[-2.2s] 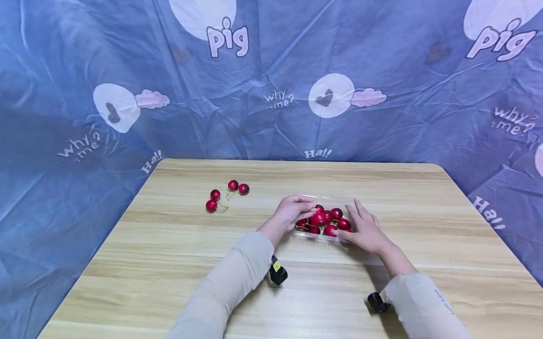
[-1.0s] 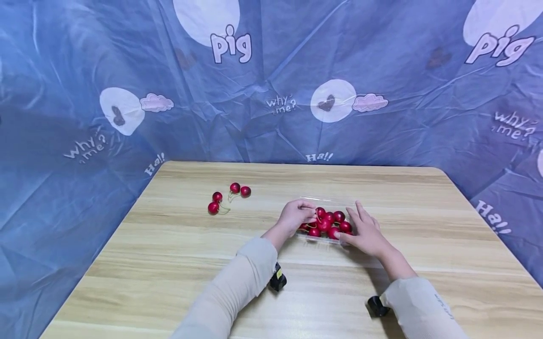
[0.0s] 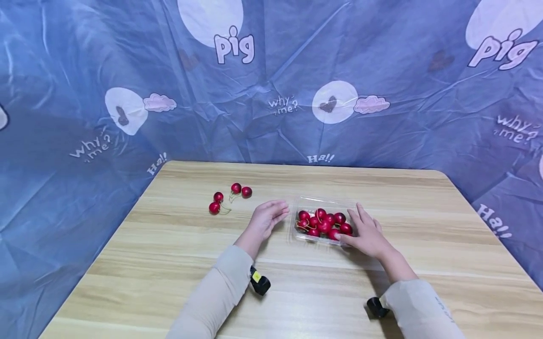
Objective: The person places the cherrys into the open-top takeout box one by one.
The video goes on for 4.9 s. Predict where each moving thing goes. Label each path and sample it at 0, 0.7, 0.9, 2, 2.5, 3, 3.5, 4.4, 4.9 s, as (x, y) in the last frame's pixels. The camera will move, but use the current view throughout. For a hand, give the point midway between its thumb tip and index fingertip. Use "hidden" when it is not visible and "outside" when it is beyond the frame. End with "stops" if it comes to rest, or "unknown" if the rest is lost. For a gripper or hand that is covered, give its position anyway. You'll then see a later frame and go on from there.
pair of red cherries: (216, 202) (216, 202) (216, 202) (216, 202) (217, 203) (213, 202) (212, 201) (218, 197) (247, 192)
left hand: (290, 205) (260, 210) (252, 212) (233, 215) (230, 211) (226, 209) (221, 208) (231, 202) (246, 203)

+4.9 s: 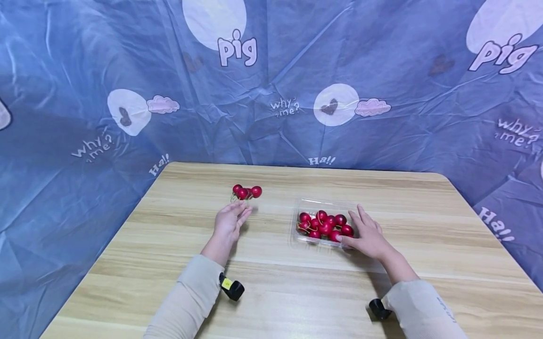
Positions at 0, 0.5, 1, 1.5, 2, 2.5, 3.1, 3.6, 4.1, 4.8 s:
pair of red cherries: (249, 193) (274, 195) (295, 196) (315, 202) (325, 207) (325, 213) (330, 217) (334, 219) stops
left hand: (248, 204) (269, 205) (289, 205) (308, 209) (320, 212) (320, 216) (324, 218) (326, 219) (324, 218) (312, 205)

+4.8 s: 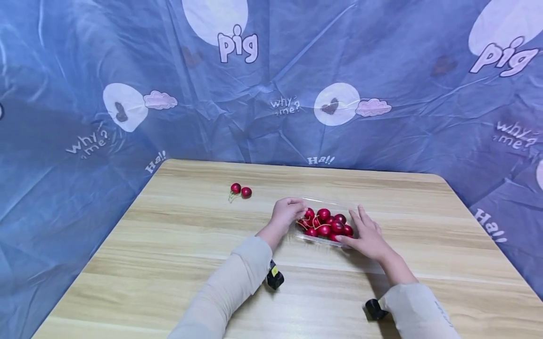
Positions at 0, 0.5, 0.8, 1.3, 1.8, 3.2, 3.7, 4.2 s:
left hand: (311, 204) (286, 201) (271, 202) (253, 202) (244, 200) (237, 196) (236, 195) (243, 195)

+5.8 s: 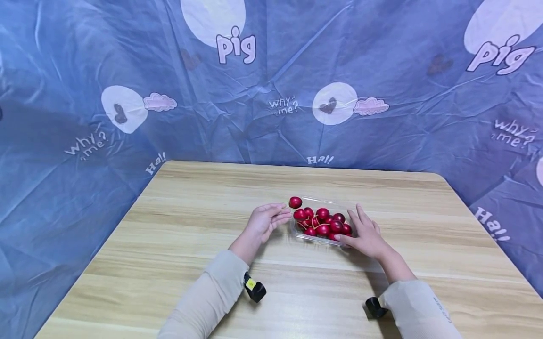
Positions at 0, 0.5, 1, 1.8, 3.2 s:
pair of red cherries: (298, 209) (308, 214) (314, 217) (313, 220) (302, 218)
left hand: (289, 207) (300, 210) (309, 211) (310, 215) (280, 208)
right hand: (350, 225) (350, 224) (350, 224) (350, 224) (341, 218)

